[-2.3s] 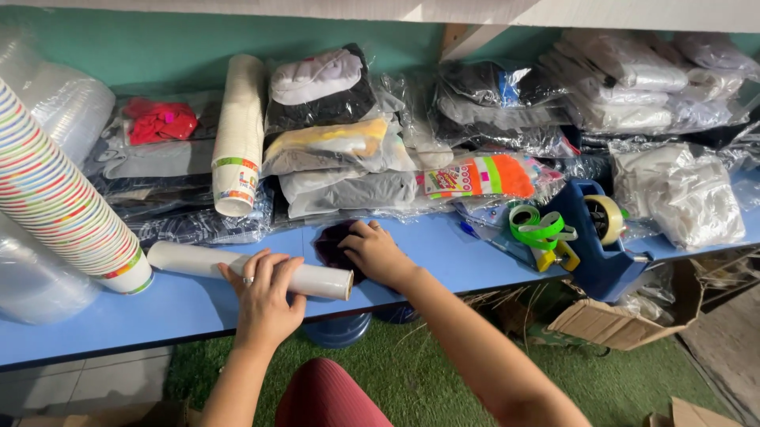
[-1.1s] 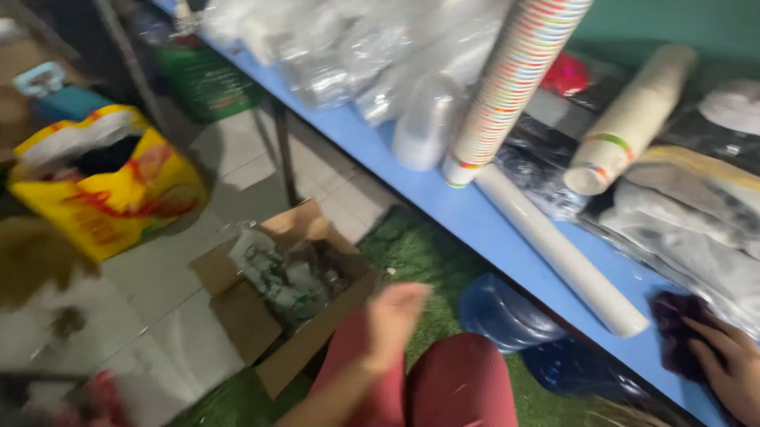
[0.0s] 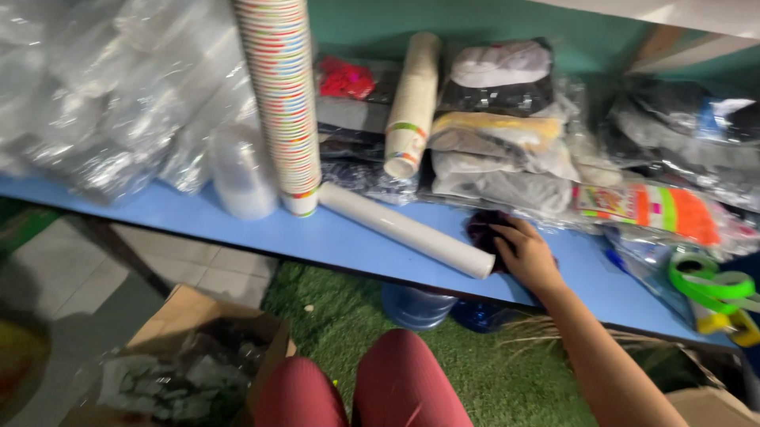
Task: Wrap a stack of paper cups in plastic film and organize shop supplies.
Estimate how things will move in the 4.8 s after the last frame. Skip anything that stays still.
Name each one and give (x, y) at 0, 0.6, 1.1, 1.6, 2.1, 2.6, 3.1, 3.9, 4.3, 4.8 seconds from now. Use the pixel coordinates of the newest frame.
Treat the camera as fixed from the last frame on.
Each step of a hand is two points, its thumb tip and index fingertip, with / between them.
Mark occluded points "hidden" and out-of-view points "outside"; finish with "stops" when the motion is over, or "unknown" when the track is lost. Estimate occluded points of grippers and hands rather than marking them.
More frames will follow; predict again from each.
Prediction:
roll of clear plastic film: (406, 230) (406, 230) (406, 230) (406, 230) (406, 230) (433, 201) (441, 207) (431, 231) stops
dark purple cloth: (490, 237) (508, 222) (509, 226) (516, 225) (497, 241) (515, 263) (485, 265) (629, 289) (584, 319) outside
right hand: (498, 240)/(495, 223) (512, 232)/(511, 223) (514, 236)/(514, 226) (520, 237)/(520, 227) (505, 248)/(501, 230) (534, 253)/(531, 239) (450, 261)/(449, 240) (606, 286)/(604, 266) (572, 340)/(557, 314) outside

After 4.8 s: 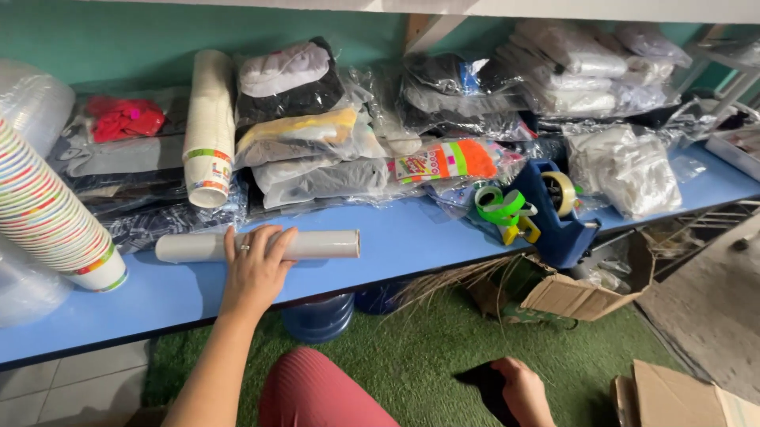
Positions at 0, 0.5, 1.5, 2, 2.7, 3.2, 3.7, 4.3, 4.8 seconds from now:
roll of clear plastic film: (259, 246) (259, 247) (273, 252) (283, 273) (228, 301) (199, 322) (261, 327) (271, 329) (266, 341)
dark purple cloth: (489, 387) (572, 372) (598, 220) hidden hidden hidden hidden hidden hidden
left hand: (294, 261)/(293, 228) (297, 264)/(295, 231) (293, 268)/(301, 237) (288, 280)/(295, 265) (229, 282)/(205, 254) (161, 304)/(187, 290) (214, 305)/(256, 296) (283, 315)/(255, 289) (279, 322)/(247, 296)
right hand: (501, 372)/(495, 363) (611, 308)/(604, 312) unknown

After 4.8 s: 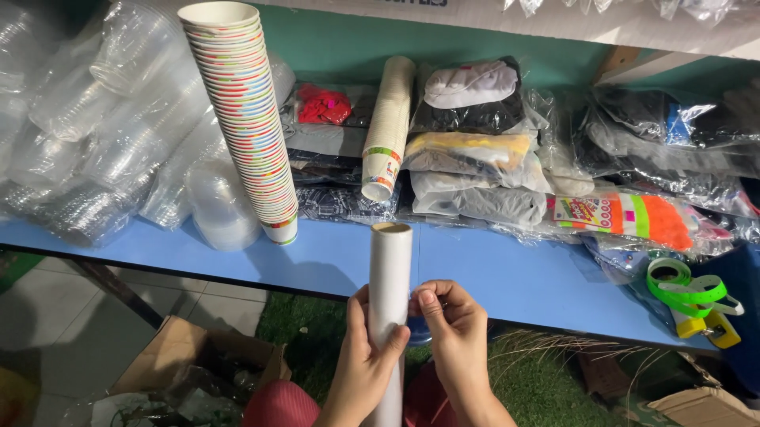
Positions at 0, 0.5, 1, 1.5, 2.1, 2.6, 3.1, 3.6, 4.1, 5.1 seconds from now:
roll of clear plastic film: (387, 338) (384, 349) (387, 326) (391, 308) (373, 279) (325, 251) (318, 228) (248, 245) (237, 281) (421, 245)
left hand: (404, 325)/(379, 289) (384, 330)/(378, 291) (386, 320)/(381, 272) (389, 315)/(378, 255) (341, 257)/(354, 218) (297, 246)/(300, 208) (265, 250)/(316, 202) (271, 327)/(292, 209) (303, 368)/(351, 257) (437, 271)/(432, 288)
right hand: (420, 293)/(414, 288) (411, 303)/(409, 304) (413, 287)/(407, 275) (430, 260)/(422, 265) (403, 330)/(412, 288) (376, 322)/(382, 298) (434, 345)/(457, 290) (457, 325)/(457, 318) (454, 322)/(454, 312) (526, 232)/(530, 234)

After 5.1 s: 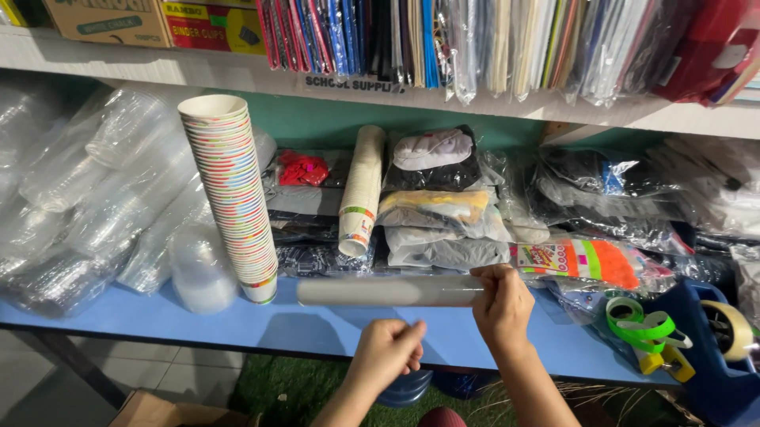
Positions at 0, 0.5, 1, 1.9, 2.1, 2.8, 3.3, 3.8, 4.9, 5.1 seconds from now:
roll of clear plastic film: (395, 291) (419, 307) (428, 314) (432, 318) (424, 326) (431, 347) (434, 355) (468, 335) (483, 311) (468, 340)
left hand: (412, 314)/(409, 332) (455, 283)/(457, 279) (469, 281)/(462, 277) (455, 301)/(445, 296) (450, 298)/(443, 293) (467, 312)/(463, 302) (459, 327)/(453, 320) (436, 345)/(436, 335) (453, 307)/(448, 308) (459, 335)/(451, 325)
right hand: (487, 274)/(490, 275) (510, 270)/(510, 267) (512, 265)/(512, 261) (507, 256)/(509, 250) (509, 254)/(509, 248) (537, 251)/(534, 250) (548, 247)/(547, 249) (573, 245)/(568, 240) (574, 253)/(568, 244) (570, 250)/(565, 245)

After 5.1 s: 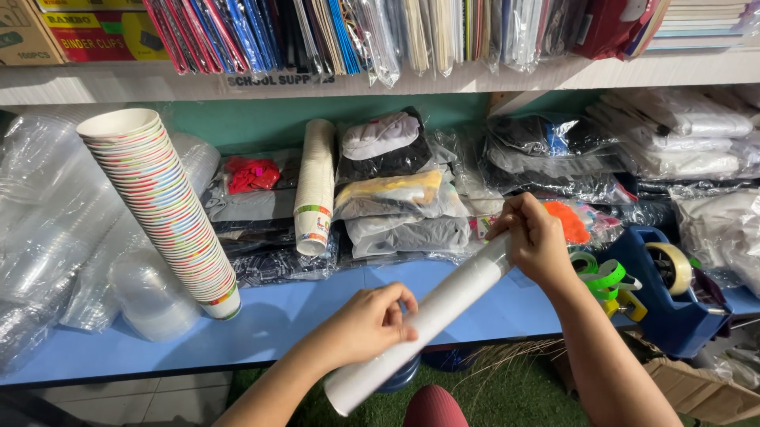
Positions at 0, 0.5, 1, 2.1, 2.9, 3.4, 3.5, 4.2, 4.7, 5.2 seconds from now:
roll of clear plastic film: (425, 324) (429, 323) (422, 331) (427, 311) (436, 321) (440, 304) (442, 307) (450, 308) (444, 301) (423, 320)
left hand: (415, 321)/(406, 312) (414, 333)/(405, 326) (399, 347)/(399, 332) (385, 334)/(372, 327) (372, 347)/(371, 342) (399, 318)/(401, 307) (401, 321)/(401, 314) (424, 310)/(416, 310) (410, 298)/(405, 298) (391, 333)/(370, 330)
right hand: (510, 221)/(504, 216) (512, 214)/(510, 216) (505, 213)/(502, 216) (511, 217)/(505, 219) (518, 216)/(514, 221) (530, 216)/(526, 220) (531, 219)/(526, 219) (526, 235)/(522, 238) (521, 249)/(518, 253) (499, 260)/(497, 262)

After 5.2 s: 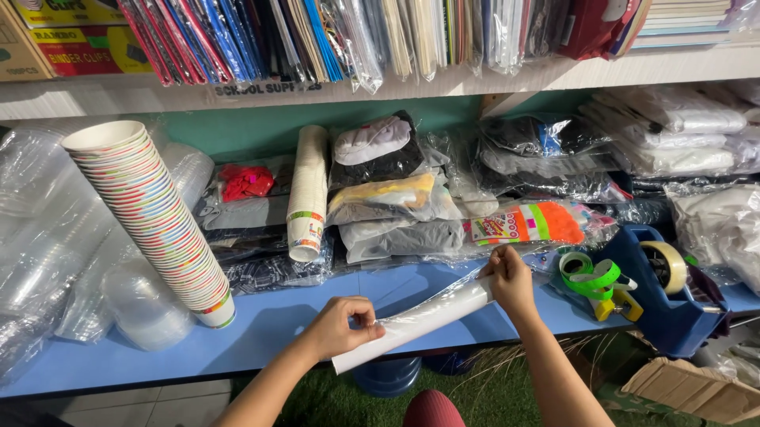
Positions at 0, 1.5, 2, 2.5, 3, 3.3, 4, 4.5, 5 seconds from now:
roll of clear plastic film: (418, 321) (414, 319) (408, 310) (408, 303) (416, 310) (421, 308) (421, 281) (405, 294) (379, 313)
left hand: (385, 335)/(365, 333) (361, 322)/(356, 325) (359, 296)/(349, 299) (349, 291)/(345, 296) (362, 296)/(355, 308) (372, 318)/(366, 316) (347, 267)/(343, 269) (323, 255)/(317, 255) (293, 267)/(286, 270)
right hand: (495, 259)/(492, 261) (492, 265)/(489, 268) (491, 267)/(489, 270) (497, 256)/(496, 258) (507, 243)/(506, 246) (506, 240)/(508, 243) (523, 218)/(522, 217) (522, 190)/(523, 191) (495, 191)/(490, 188)

